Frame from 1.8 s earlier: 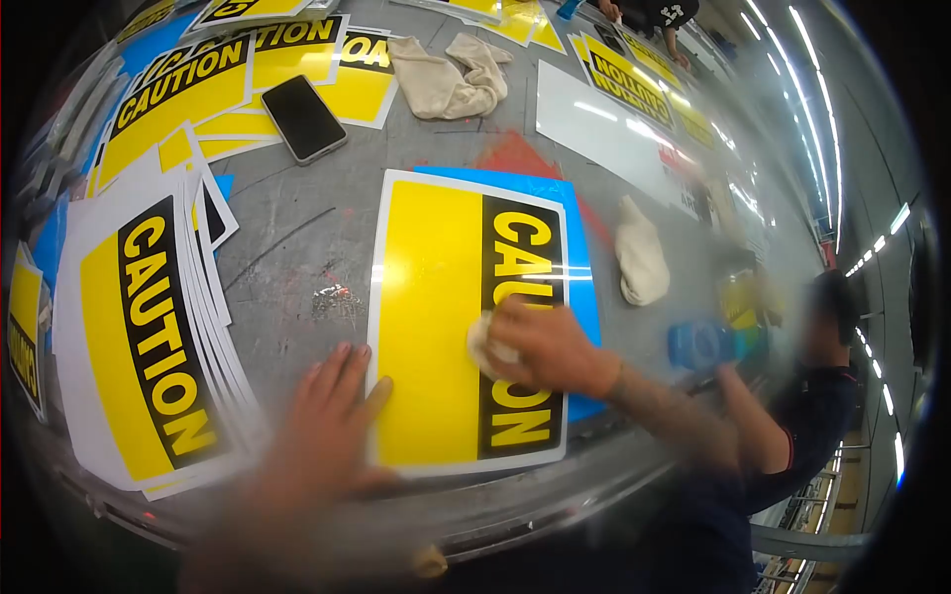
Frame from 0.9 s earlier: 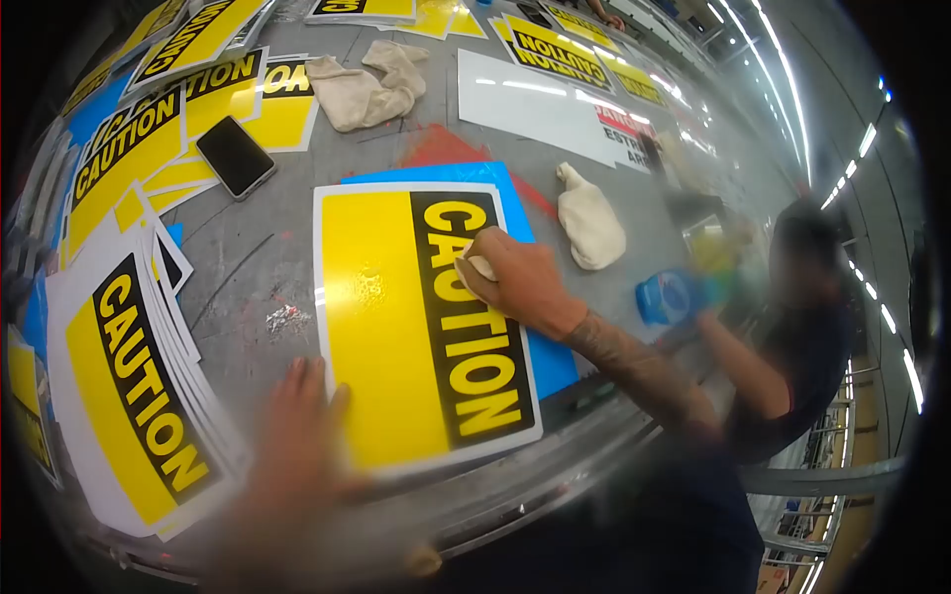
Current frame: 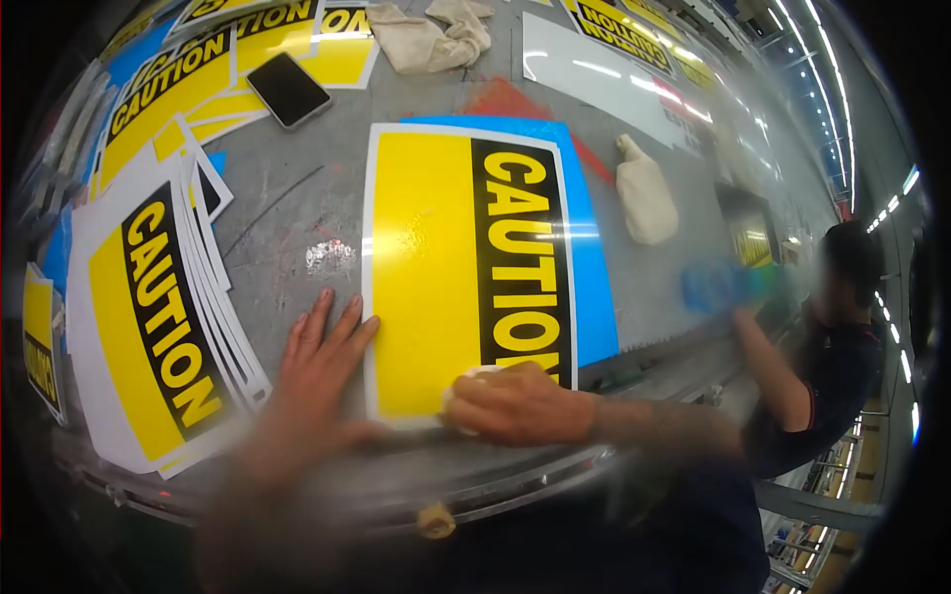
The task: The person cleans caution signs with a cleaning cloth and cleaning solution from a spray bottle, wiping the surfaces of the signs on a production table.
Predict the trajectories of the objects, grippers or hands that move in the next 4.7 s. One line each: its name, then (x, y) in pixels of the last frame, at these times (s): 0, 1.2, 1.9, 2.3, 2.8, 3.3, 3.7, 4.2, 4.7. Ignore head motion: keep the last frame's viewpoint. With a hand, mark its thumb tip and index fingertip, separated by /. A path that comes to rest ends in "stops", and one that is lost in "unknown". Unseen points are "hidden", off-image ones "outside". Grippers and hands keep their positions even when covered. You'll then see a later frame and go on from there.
small wadded white cleaning cloth: (470, 389) (382, 156) (393, 122) (549, 143) (442, 263) (487, 154) (515, 298) stops
left hand: (383, 438)/(370, 322) (321, 370)/(294, 287) (320, 362)/(317, 362) (392, 447)/(388, 361) (385, 425)/(378, 335) (373, 419)/(375, 342) (114, 429)/(89, 396) unknown
right hand: (463, 404)/(463, 392) (367, 186)/(373, 166) (382, 138)/(395, 124) (535, 142)/(549, 135) (446, 248)/(450, 226) (473, 159)/(490, 147) (494, 300)/(509, 273) (503, 319)/(513, 288) (504, 320)/(514, 289)

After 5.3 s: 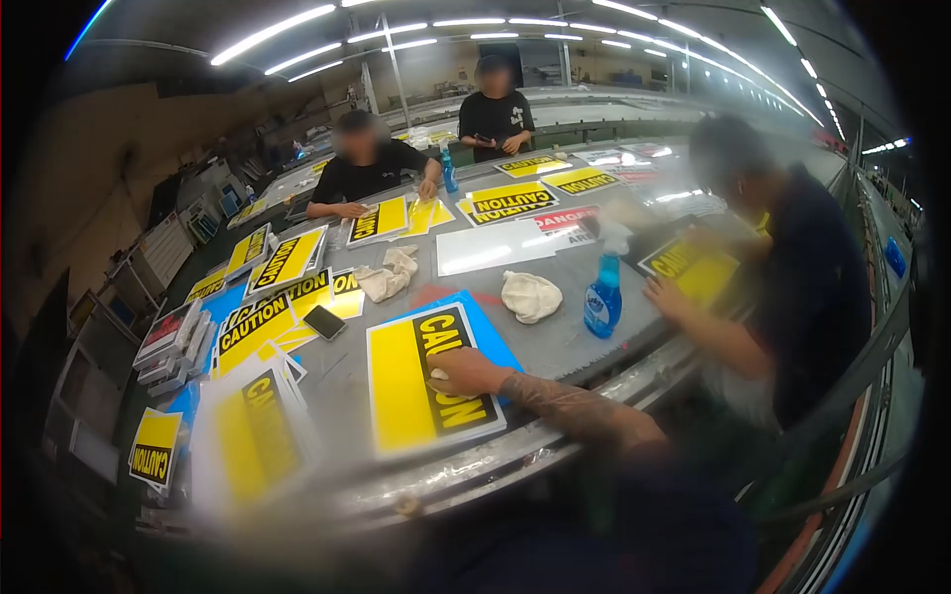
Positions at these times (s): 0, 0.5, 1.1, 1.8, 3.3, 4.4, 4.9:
left hand: (200, 321)/(206, 306) (203, 313)/(210, 298) (335, 332)/(337, 325) (354, 359)/(365, 365) (363, 364)/(363, 360) (372, 372)/(372, 369) (371, 366)/(373, 365)

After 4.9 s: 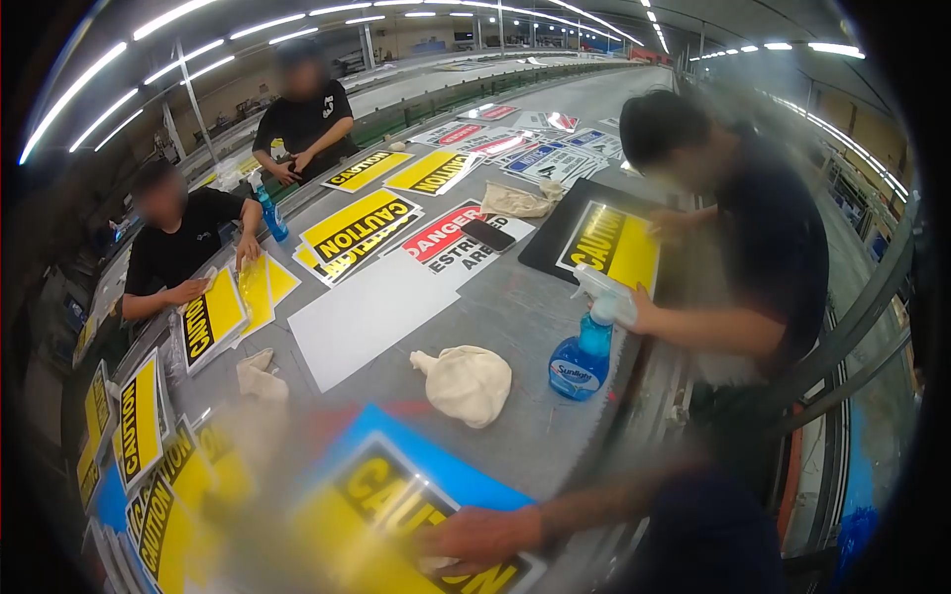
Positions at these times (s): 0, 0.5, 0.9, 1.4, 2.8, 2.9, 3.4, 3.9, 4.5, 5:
small wadded white cleaning cloth: (434, 561) (435, 565) (435, 563) (435, 563) (432, 564) (430, 565) (390, 509) (366, 470) (368, 461) hidden
left hand: (341, 589)/(337, 579) (347, 589)/(344, 580) (347, 588)/(345, 579) (346, 590)/(344, 580) (354, 592)/(345, 579) (354, 591)/(347, 579) outside outside stops
right hand: (439, 574)/(419, 556) (440, 577)/(419, 560) (440, 575)/(419, 559) (440, 575)/(420, 559) (442, 572)/(421, 557) (441, 569)/(421, 555) (392, 514)/(381, 501) (362, 474)/(373, 464) (370, 479)/(373, 468) (330, 507)/(333, 493)

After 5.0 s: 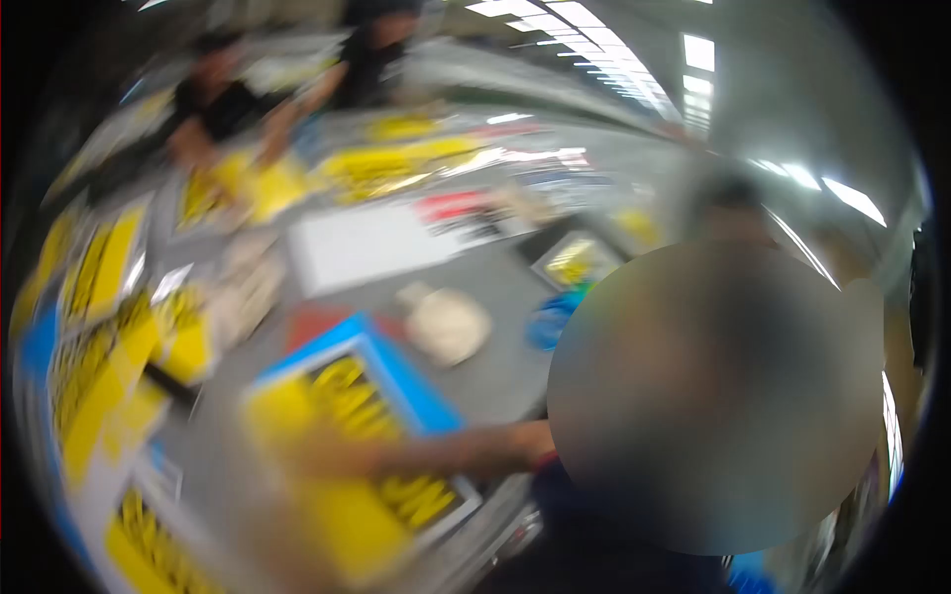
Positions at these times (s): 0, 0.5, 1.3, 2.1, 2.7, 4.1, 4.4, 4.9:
small wadded white cleaning cloth: hidden hidden (424, 489) (307, 510) (344, 566) (262, 398) (349, 348) (332, 350)

